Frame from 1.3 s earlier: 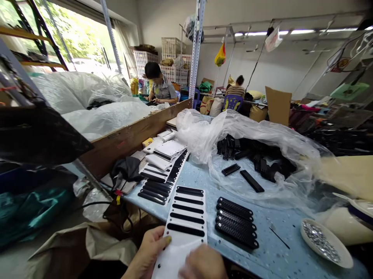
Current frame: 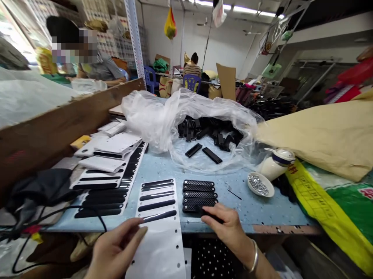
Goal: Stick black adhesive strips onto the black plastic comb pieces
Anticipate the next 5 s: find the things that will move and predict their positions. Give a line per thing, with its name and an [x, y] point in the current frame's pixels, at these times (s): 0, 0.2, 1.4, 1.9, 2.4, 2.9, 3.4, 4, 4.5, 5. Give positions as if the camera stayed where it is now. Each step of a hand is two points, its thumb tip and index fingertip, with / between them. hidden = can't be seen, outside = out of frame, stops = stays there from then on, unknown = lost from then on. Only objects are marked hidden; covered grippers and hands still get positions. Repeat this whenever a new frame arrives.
white backing sheet: [157, 230] [161, 209] stops
black adhesive strip: [207, 213] [195, 226] [203, 209] [211, 201] [200, 207] [198, 208] stops
black adhesive strip: [158, 216] [158, 207] stops
black adhesive strip: [157, 205] [160, 196] stops
black adhesive strip: [157, 195] [161, 187] stops
left hand: [149, 230]/[146, 223] [189, 218]/[186, 226] [184, 201]/[186, 202] [184, 204]/[186, 206] [182, 208]/[186, 207] [181, 210]/[186, 209] [181, 210]/[186, 208] [182, 210]/[186, 208] [183, 208]/[187, 208] [184, 208]/[189, 205]
right hand: [204, 217]/[201, 210] [194, 230]/[191, 227] [212, 215]/[207, 211] [221, 205]/[215, 201] [214, 211]/[208, 206] [211, 209]/[204, 205] stops

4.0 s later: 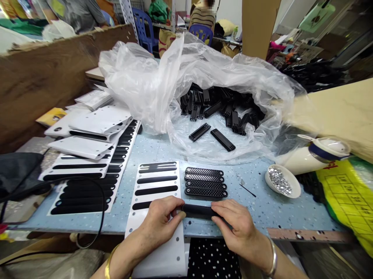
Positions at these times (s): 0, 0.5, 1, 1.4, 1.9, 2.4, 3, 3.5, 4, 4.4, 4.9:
white backing sheet: [155, 212] [155, 212] [155, 212] [155, 212] [155, 212] [155, 212] [155, 212] [142, 241] [126, 261] [139, 246] [148, 212]
black adhesive strip: [153, 204] [153, 204] [153, 204] [153, 204] [153, 204] [153, 204] [153, 204] [145, 230] [143, 238] [173, 202] [190, 208]
black adhesive strip: [156, 190] [156, 190] [156, 190] [156, 190] [156, 190] [156, 190] [156, 190] [145, 215] [135, 230] [140, 208] [145, 203]
black adhesive strip: [157, 179] [157, 179] [157, 179] [157, 179] [157, 179] [157, 179] [157, 179] [144, 202] [128, 218] [143, 197] [147, 189]
left hand: [181, 212]/[186, 208] [182, 211]/[187, 208] [184, 211]/[191, 207] [183, 211]/[193, 205] [184, 210]/[193, 205] [184, 210]/[194, 206] [165, 213]/[170, 203] [121, 255]/[129, 246] [124, 261]/[131, 263] [119, 246]/[129, 229] [164, 232]/[161, 243]
right hand: [218, 215]/[209, 209] [218, 214]/[208, 209] [217, 214]/[209, 210] [215, 213]/[209, 208] [215, 215]/[210, 206] [217, 215]/[210, 206] [235, 221]/[230, 221] [137, 259]/[132, 249] [129, 261]/[123, 249] [174, 204]/[168, 205] [195, 228]/[182, 219]

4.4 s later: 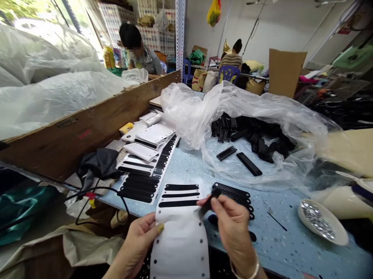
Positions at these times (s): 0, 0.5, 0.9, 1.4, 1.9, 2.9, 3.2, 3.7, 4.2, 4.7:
white backing sheet: [180, 232] [189, 205] stops
black adhesive strip: [207, 205] [221, 214] [232, 222] [254, 213] [242, 206] [227, 208] stops
black plastic comb piece: [233, 211] [233, 211] [233, 211] [233, 211] [230, 204] [227, 210] stops
left hand: [168, 225]/[172, 217] [202, 223]/[197, 234] [223, 213]/[217, 222] [211, 199]/[209, 198] [216, 199]/[217, 198] [212, 204]/[216, 203] [213, 203]/[217, 202] [213, 203]/[216, 202] [213, 203]/[217, 200] [214, 203]/[221, 203]
right hand: [213, 201]/[208, 201] [227, 228]/[217, 217] [244, 231]/[240, 222] [262, 218]/[258, 214] [252, 210]/[248, 206] [242, 211]/[236, 207] stops

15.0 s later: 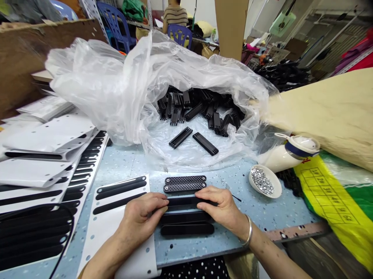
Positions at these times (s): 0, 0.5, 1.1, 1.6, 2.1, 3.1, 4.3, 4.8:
white backing sheet: [118, 228] [118, 228] [118, 228] [118, 228] [118, 228] [79, 277] outside outside
black adhesive strip: [185, 201] [187, 200] [186, 200] [184, 199] [184, 200] [181, 213] stops
black adhesive strip: [119, 203] [119, 203] [119, 203] [119, 203] [119, 203] [112, 212] [115, 248] [214, 210]
black plastic comb piece: [185, 204] [186, 203] [185, 203] [184, 202] [184, 202] [183, 212] stops
left hand: [164, 206]/[171, 206] [165, 205]/[171, 205] [163, 205]/[168, 199] [165, 204]/[168, 202] [165, 204]/[169, 202] [63, 262]/[65, 264] outside outside/[77, 259]
right hand: [198, 203]/[193, 196] [202, 203]/[198, 194] [201, 206]/[202, 193] [199, 200]/[202, 196] [200, 195]/[203, 200] outside [96, 273]/[97, 270] [208, 211]/[206, 203]

